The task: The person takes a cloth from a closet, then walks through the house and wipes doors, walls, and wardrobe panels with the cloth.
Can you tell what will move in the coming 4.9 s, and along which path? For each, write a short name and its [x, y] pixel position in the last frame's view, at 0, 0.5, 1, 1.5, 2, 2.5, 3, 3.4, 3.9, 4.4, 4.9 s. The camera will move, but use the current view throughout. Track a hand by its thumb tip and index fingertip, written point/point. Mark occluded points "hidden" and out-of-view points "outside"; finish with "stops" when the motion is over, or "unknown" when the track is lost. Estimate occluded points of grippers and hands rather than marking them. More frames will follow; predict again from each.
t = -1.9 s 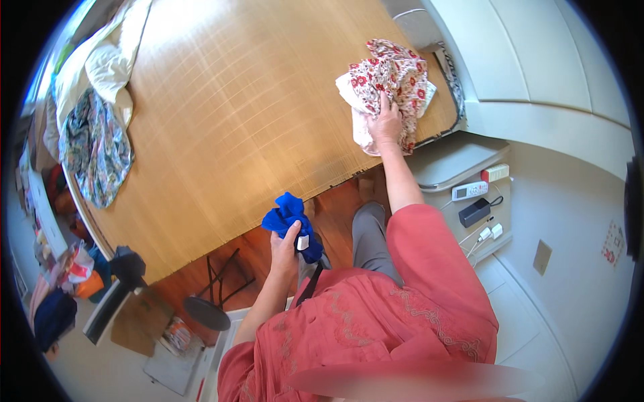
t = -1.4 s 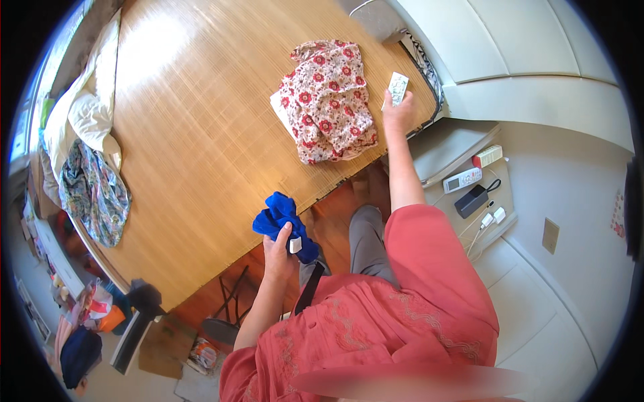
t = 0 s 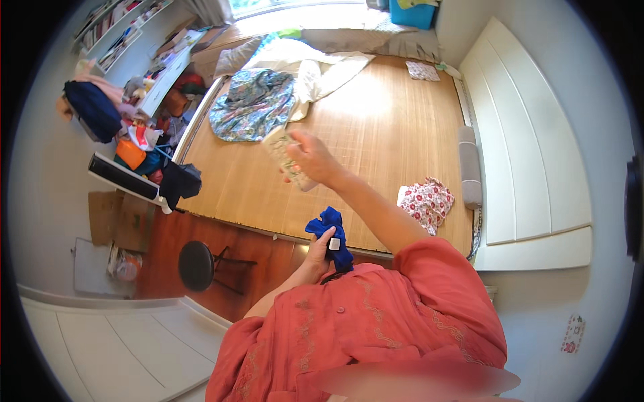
blue cleaning cloth: [330, 233] [328, 236] [370, 252] [361, 253] [256, 260] [212, 281] [186, 287] [123, 331] [112, 395] hidden hidden
red floral garment: [427, 204] [427, 204] [427, 204] [424, 206] [369, 234] hidden hidden hidden hidden hidden hidden
white remote control: [290, 159] [347, 207] [444, 243] [452, 227] hidden hidden hidden hidden hidden hidden hidden
left hand: [333, 229]/[336, 230] [328, 231]/[329, 231] [373, 249]/[370, 249] [362, 250]/[359, 251] [258, 258]/[259, 255] [203, 283]/[205, 277] [179, 302]/[174, 308] [131, 395]/outside [138, 397]/outside [149, 401]/outside [149, 400]/outside
right hand: [289, 148]/[284, 148] [344, 197]/[343, 200] [443, 241]/[446, 238] [422, 228]/[424, 225] [276, 249]/[274, 246] [218, 284]/[207, 266] [183, 284]/[180, 284] [123, 327]/[119, 327] [120, 392]/[113, 396] unknown

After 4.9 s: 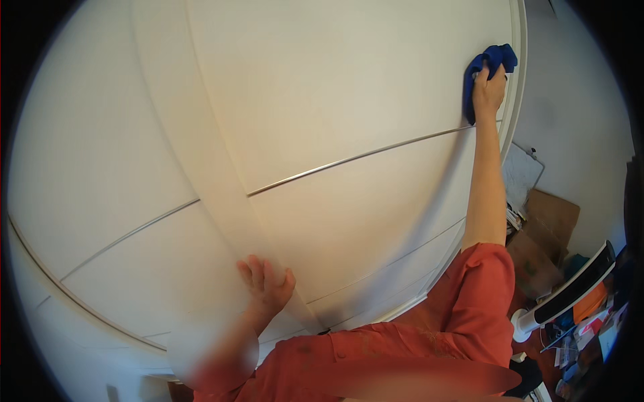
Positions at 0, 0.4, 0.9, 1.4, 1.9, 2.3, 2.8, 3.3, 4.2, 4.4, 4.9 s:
blue cleaning cloth: [485, 68] [383, 0] [300, 188] [419, 137] [446, 126] [478, 200] [489, 162] [461, 217] [504, 146] [506, 129] [498, 102]
white sliding wardrobe door: [352, 181] [352, 181] [352, 181] [352, 181] [352, 181] [352, 181] [352, 181] [352, 181] [452, 138] [439, 141] [430, 154]
left hand: [285, 270]/[265, 260] [287, 272]/[267, 263] [290, 271]/[269, 260] [295, 266]/[272, 254] [342, 285]/[340, 266] [335, 284]/[344, 267] [350, 270]/[352, 251] [358, 257]/[357, 240] [457, 193]/[466, 173] [454, 193]/[459, 174] [458, 194]/[463, 177]
right hand: [481, 60]/[493, 58] outside [288, 216]/[283, 183] [398, 146]/[426, 128] [433, 141]/[459, 122] [472, 198]/[480, 194] [482, 163]/[484, 168] [478, 205]/[476, 209] [500, 151]/[510, 143] [502, 133]/[510, 121] [500, 111]/[508, 94]

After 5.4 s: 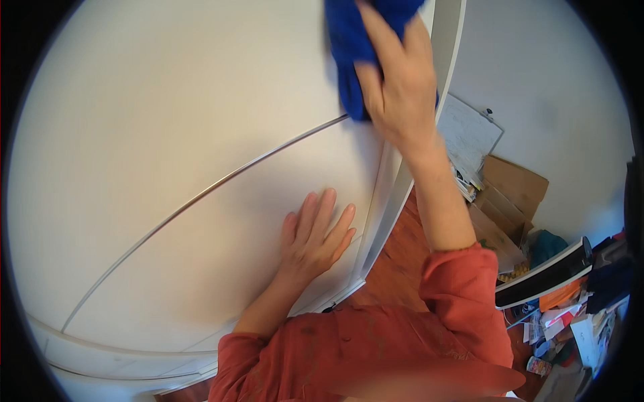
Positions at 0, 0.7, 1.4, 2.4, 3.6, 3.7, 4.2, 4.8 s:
blue cleaning cloth: [354, 42] [364, 49] [453, 39] [399, 212] [387, 186] [380, 196] [433, 177] [372, 224]
white sliding wardrobe door: [221, 211] [218, 212] [241, 190] [295, 189] stops
left hand: [349, 231]/[347, 208] [352, 229]/[347, 209] [327, 214]/[319, 197] [321, 210]/[309, 192] [324, 211]/[312, 191] [320, 212]/[306, 193] [369, 202]/[373, 173] [414, 180]/[413, 132]
right hand: [362, 72]/[362, 22] [369, 105]/[361, 61] [448, 44]/[453, 34] [398, 201]/[390, 184] [375, 207]/[372, 197] [371, 221]/[368, 213] [431, 187]/[435, 163] [374, 224]/[369, 222]

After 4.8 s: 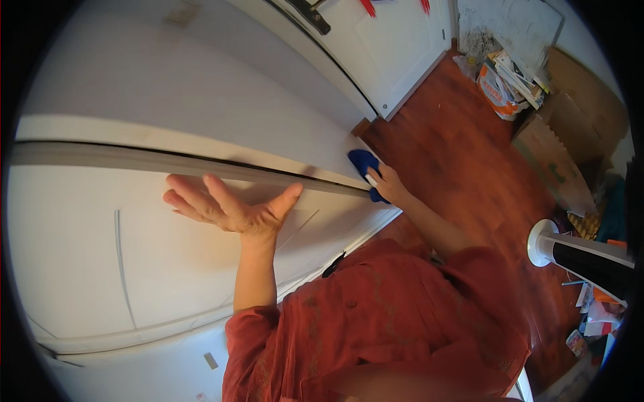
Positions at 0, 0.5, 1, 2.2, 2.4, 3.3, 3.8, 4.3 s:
blue cleaning cloth: [366, 171] [360, 160] [306, 145] [387, 183] [367, 171] [101, 209] [254, 205] [62, 216]
left hand: [300, 183]/[199, 172] [280, 153]/[213, 143] unknown
right hand: [366, 172]/[364, 166] [359, 166]/[355, 157] [320, 165]/[302, 140] [383, 181]/[378, 173] [372, 183]/[363, 162] [161, 182]/[98, 234] [288, 215]/[263, 220] [68, 221]/[45, 254]

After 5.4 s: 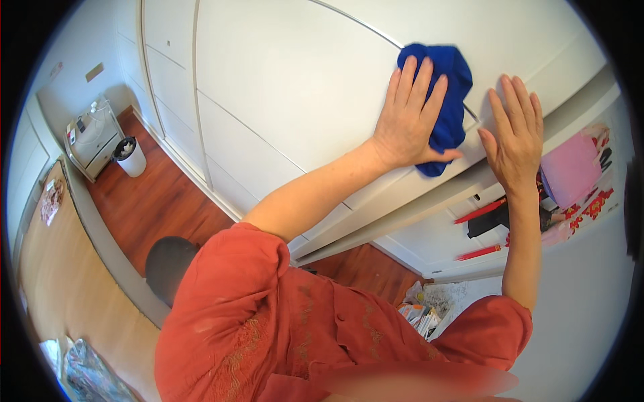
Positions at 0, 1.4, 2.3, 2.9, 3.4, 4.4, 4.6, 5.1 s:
blue cleaning cloth: [441, 100] [286, 150] [267, 149] [238, 137] [266, 135] [301, 95] [378, 72] [245, 4]
left hand: [453, 150]/[439, 78] [303, 150]/[271, 144] [271, 146]/[251, 149] [232, 128]/[224, 128] [269, 134]/[248, 127] [317, 111]/[303, 80] [384, 103]/[392, 62] outside
right hand: [482, 123]/[496, 92] [519, 118]/[519, 116] [533, 123]/[528, 119] [533, 123]/[529, 118] [537, 131]/[535, 126] [530, 125]/[530, 123] [454, 116]/[461, 94] [416, 108]/[423, 88]

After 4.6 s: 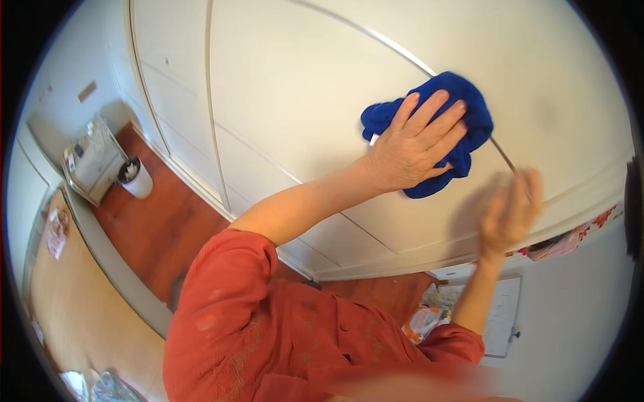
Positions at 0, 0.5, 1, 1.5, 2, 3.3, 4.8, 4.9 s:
blue cleaning cloth: [438, 131] [267, 23] [321, 47] [292, 70] [257, 16] outside [213, 27] [196, 42]
left hand: [439, 162]/[457, 126] [273, 11]/[251, 3] [318, 65]/[320, 27] [290, 79]/[293, 73] [265, 26]/[256, 0] unknown
right hand: [505, 184]/[518, 167] [472, 173]/[482, 154] [412, 122]/[417, 97] [433, 144]/[443, 124] [425, 151]/[437, 135] [276, 13]/outside unknown

